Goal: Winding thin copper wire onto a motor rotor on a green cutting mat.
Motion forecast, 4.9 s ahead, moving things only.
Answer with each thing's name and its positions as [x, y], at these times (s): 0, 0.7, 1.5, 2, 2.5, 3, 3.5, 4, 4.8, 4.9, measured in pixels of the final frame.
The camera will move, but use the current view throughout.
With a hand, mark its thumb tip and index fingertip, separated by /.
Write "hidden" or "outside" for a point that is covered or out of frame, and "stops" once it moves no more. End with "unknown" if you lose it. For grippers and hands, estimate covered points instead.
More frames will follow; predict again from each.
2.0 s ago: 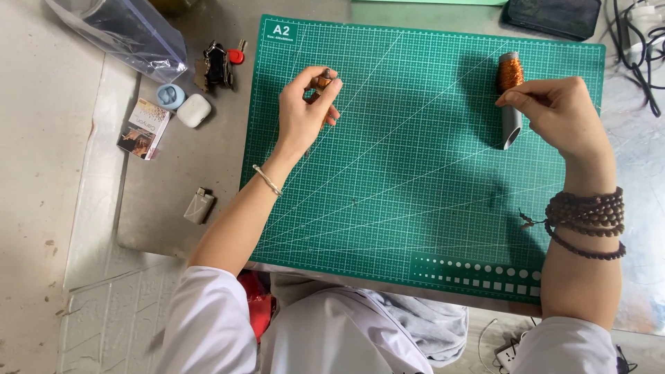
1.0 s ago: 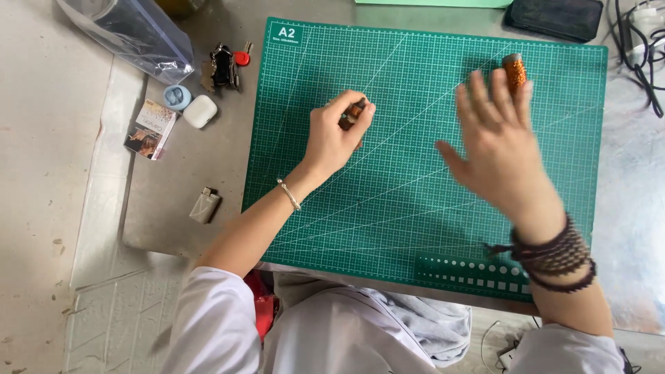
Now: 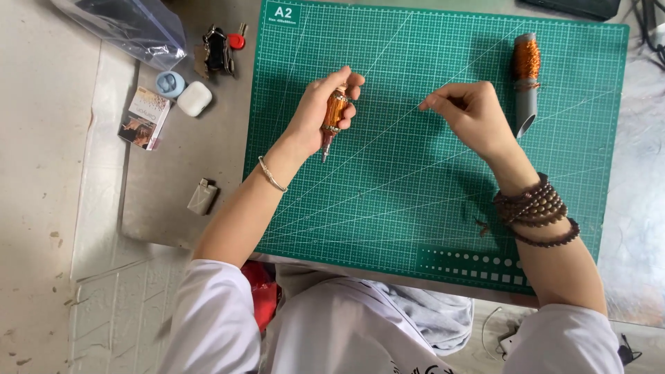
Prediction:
copper-wound motor rotor: [335, 112] [361, 110] [355, 94] [364, 113] [360, 113] [363, 108] [371, 116] [365, 106] [364, 99] [361, 92]
thin copper wire strand: [416, 108] [438, 88] [482, 103] [452, 118] [411, 97] [515, 71] [411, 130] [467, 94] [451, 144] [447, 155]
left hand: [350, 71]/[364, 85] [368, 107]/[379, 72] [365, 96]/[368, 63] [383, 128]/[386, 87] [381, 129]/[384, 94] [382, 120]/[381, 90] [389, 129]/[391, 99] [387, 121]/[382, 81] [385, 107]/[379, 74] [371, 108]/[371, 59]
right hand: [428, 98]/[420, 111] [452, 77]/[445, 86] [503, 92]/[490, 103] [466, 108]/[456, 120] [604, 48]/[585, 61] [537, 71]/[523, 44] [420, 127]/[417, 136] [484, 84]/[473, 93] [457, 138]/[456, 147] [454, 149]/[449, 157]

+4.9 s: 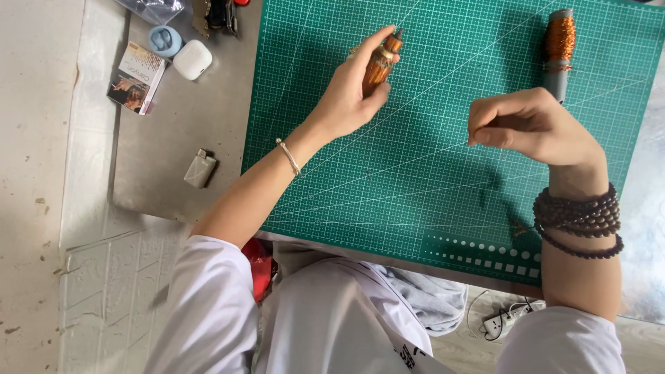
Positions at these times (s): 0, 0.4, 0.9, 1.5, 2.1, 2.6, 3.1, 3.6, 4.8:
copper-wound motor rotor: [379, 68] [375, 65] [401, 84] [406, 87] [402, 90] [414, 109] [405, 122] [402, 119] [354, 37]
thin copper wire strand: [469, 143] [447, 125] [419, 103] hidden hidden hidden hidden [420, 115] hidden
left hand: [388, 86]/[394, 30] [392, 75]/[389, 28] [406, 95]/[416, 46] [405, 91]/[417, 48] [404, 93]/[411, 53] [397, 113]/[405, 91] [387, 120]/[404, 117] [392, 117]/[403, 127] [351, 53]/[364, 43]
right hand: [478, 138]/[470, 146] [449, 149]/[429, 131] [423, 109]/[421, 99] [396, 119]/[388, 127] [397, 116]/[415, 92] [416, 128]/[425, 107] [414, 140]/[419, 116] [423, 121]/[422, 115] [507, 54]/[509, 77]

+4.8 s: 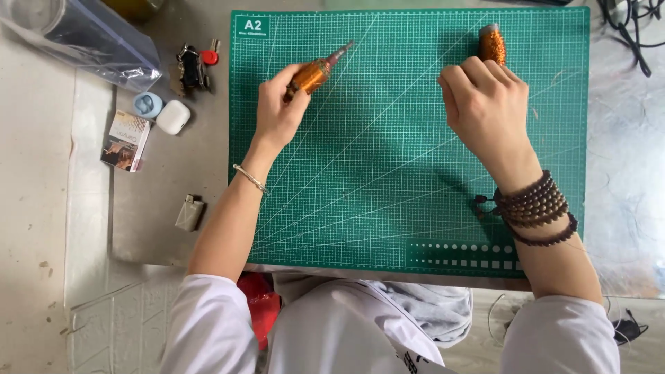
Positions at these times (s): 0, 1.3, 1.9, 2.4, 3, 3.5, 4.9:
copper-wound motor rotor: [311, 76] [361, 123] [365, 131] [374, 140] [382, 158] [384, 155] [391, 121]
thin copper wire strand: hidden [384, 119] [389, 128] [388, 130] [363, 146] [376, 125] [380, 134]
left hand: [310, 89]/[321, 79] [352, 128]/[370, 125] [355, 138]/[375, 133] [361, 153]/[381, 141] [369, 170]/[399, 155] [366, 170]/[364, 144] [378, 142]/[375, 116]
right hand: [445, 69]/[452, 88] [385, 121]/[388, 124] [392, 128]/[393, 124] [393, 131]/[391, 129] [369, 140]/[366, 139] [378, 119]/[379, 121] [394, 127]/[391, 139]

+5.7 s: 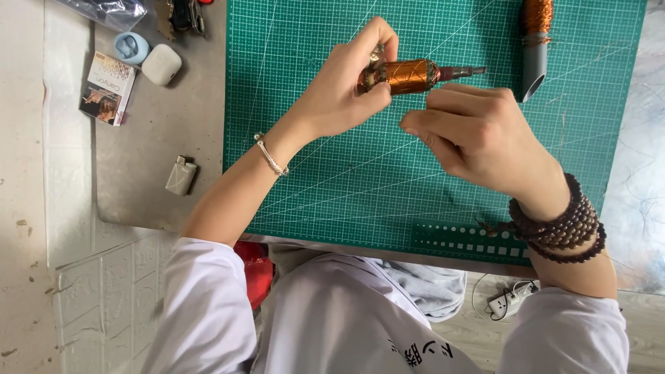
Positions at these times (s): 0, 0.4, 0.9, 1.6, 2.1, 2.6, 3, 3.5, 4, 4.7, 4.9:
copper-wound motor rotor: [407, 77] [414, 111] [420, 114] [419, 119] [427, 126] [433, 143] [434, 145] [435, 143] [436, 142] [436, 141] [430, 131]
thin copper wire strand: [400, 123] [410, 107] [418, 100] [413, 105] [425, 102] [431, 113] [434, 110] [443, 112] [439, 114] [434, 110] [438, 106]
left hand: [388, 88]/[388, 68] [407, 131]/[412, 98] [407, 137]/[411, 97] [411, 136]/[416, 107] [408, 147]/[421, 100] [413, 160]/[418, 129] [416, 162]/[422, 128] [416, 162]/[424, 126] [412, 159]/[424, 123] [413, 159]/[428, 123] [409, 150]/[421, 116]
right hand: [419, 112]/[417, 130] [433, 100]/[420, 113] [428, 93]/[433, 98] [426, 95]/[434, 110] [439, 89]/[442, 96] [448, 102]/[438, 106] [450, 99]/[444, 103] [455, 101]/[456, 103] [450, 106]/[457, 112] [463, 88]/[453, 105] [448, 92]/[458, 102]

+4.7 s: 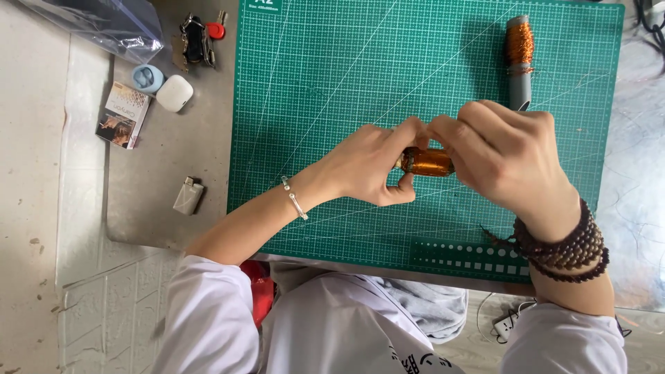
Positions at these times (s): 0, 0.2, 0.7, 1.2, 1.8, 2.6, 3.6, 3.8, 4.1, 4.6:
copper-wound motor rotor: [430, 162] [424, 153] [390, 98] [421, 145] [424, 159] [427, 178] [426, 184] [427, 189] [424, 194] [420, 198]
thin copper wire strand: [426, 134] [430, 131] [404, 145] [415, 126] [414, 136] [432, 125] [419, 106] [425, 97] [434, 88] [450, 74]
left hand: [409, 179]/[422, 145] [405, 170]/[415, 139] [374, 117]/[377, 89] [394, 161]/[408, 134] [397, 172]/[408, 144] [403, 190]/[413, 159] [396, 202]/[423, 171] [396, 207]/[424, 174] [397, 204]/[414, 175] [396, 209]/[408, 177]
right hand: [451, 114]/[443, 129] [437, 118]/[448, 127] [411, 148]/[410, 155] [419, 127]/[397, 114] [419, 131]/[393, 126] [439, 113]/[444, 118] [422, 98]/[420, 102] [430, 88]/[429, 93] [439, 79]/[444, 85] [458, 64]/[461, 71]

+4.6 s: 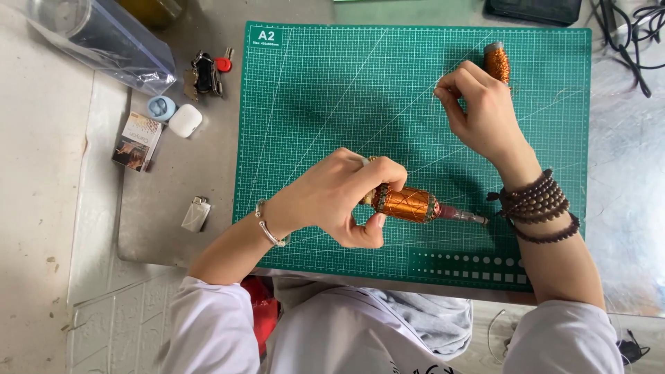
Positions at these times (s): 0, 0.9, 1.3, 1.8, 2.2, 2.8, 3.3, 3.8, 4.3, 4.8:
copper-wound motor rotor: [408, 205] [404, 192] [392, 139] [389, 134] [390, 135] [382, 136] [378, 135] stops
thin copper wire strand: [434, 96] [407, 168] [426, 173] [437, 213] [436, 210] [398, 141] stops
left hand: [386, 215]/[397, 186] [380, 205]/[403, 169] [377, 148]/[405, 127] [374, 131]/[403, 122] [379, 145]/[404, 125] [374, 146]/[386, 132] [365, 146]/[368, 126] [362, 141]/[367, 128] [356, 136]/[369, 130] [358, 130]/[373, 126]
right hand: [440, 87]/[443, 92] [406, 166]/[394, 166] [422, 148]/[420, 144] [420, 145]/[422, 143] [421, 146]/[422, 143] [402, 142]/[400, 126] [396, 137]/[396, 136] [396, 138]/[395, 134] [397, 136]/[397, 134] [398, 139]/[400, 137]

